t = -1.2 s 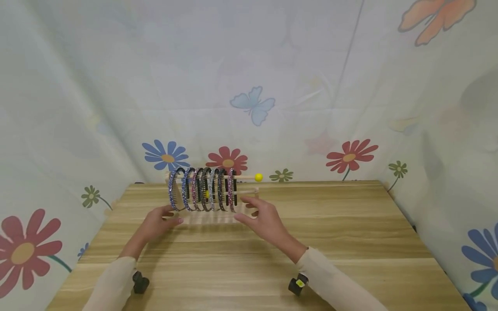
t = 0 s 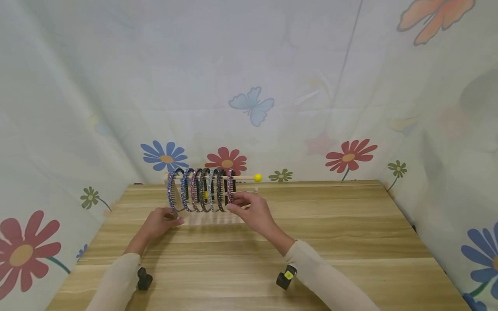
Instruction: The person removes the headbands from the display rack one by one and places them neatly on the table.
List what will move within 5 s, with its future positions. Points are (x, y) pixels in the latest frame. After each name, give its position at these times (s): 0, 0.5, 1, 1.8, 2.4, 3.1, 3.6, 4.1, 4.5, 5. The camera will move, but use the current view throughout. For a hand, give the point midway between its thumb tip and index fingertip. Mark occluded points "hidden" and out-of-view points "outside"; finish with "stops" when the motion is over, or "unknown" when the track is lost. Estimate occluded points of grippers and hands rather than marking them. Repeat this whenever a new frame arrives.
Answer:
pink rhinestone headband: (231, 188) (231, 189) (235, 185) (241, 176) (245, 173) (256, 167) (273, 166) (294, 169) (317, 170) (339, 178)
right hand: (224, 200) (225, 199) (231, 197) (237, 190) (241, 187) (251, 180) (267, 178) (284, 177) (301, 174) (319, 177)

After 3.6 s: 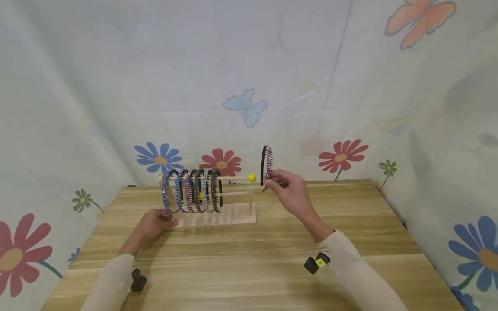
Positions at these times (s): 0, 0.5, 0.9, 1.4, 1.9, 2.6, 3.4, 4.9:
pink rhinestone headband: (267, 167) (288, 169) (310, 170) (331, 177) (350, 182) (365, 191) (367, 200) (365, 203)
right hand: (261, 178) (279, 177) (295, 174) (312, 176) (327, 178) (342, 186) (344, 196) (340, 193)

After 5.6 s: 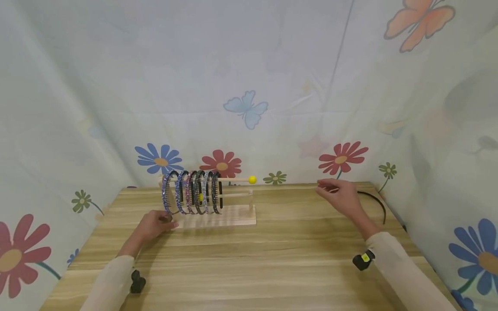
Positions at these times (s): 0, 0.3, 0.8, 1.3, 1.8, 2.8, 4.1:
dark rhinestone headband: (216, 192) (216, 192) (216, 192) (216, 192) (216, 192) (215, 190) (228, 180)
right hand: (310, 185) (293, 182) (261, 184) (234, 190) (217, 197) (210, 199) (225, 188)

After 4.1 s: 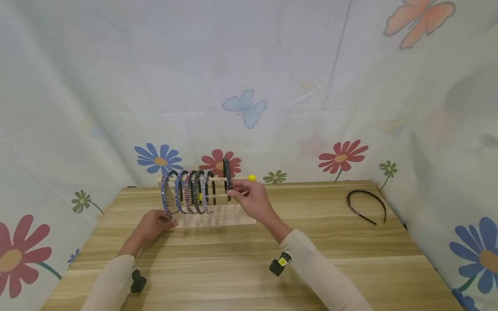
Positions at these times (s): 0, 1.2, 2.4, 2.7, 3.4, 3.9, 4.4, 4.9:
dark rhinestone headband: (228, 180) (244, 168) (283, 167) (296, 170) (316, 186) (326, 195) (330, 199) (330, 202)
right hand: (225, 188) (240, 176) (273, 169) (283, 170) (296, 182) (303, 189) (306, 193) (305, 196)

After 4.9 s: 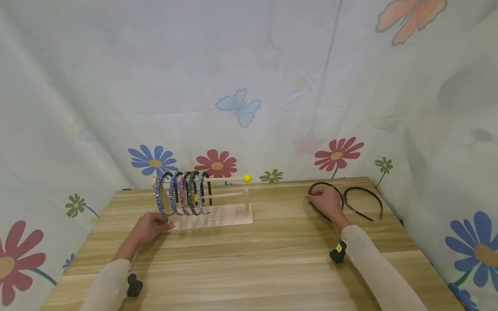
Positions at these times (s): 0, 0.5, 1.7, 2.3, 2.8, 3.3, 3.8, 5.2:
right hand: (302, 194) (303, 194) (302, 189) (290, 181) (268, 182) (240, 187) (217, 195) (198, 203)

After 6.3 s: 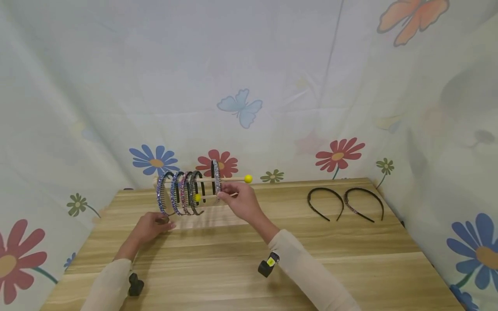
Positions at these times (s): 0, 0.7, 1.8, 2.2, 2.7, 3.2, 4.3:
silver rhinestone headband: (216, 180) (222, 174) (245, 166) (252, 166) (264, 168) (271, 173) (283, 195)
right hand: (214, 190) (220, 185) (242, 173) (248, 172) (256, 173) (260, 175) (263, 191)

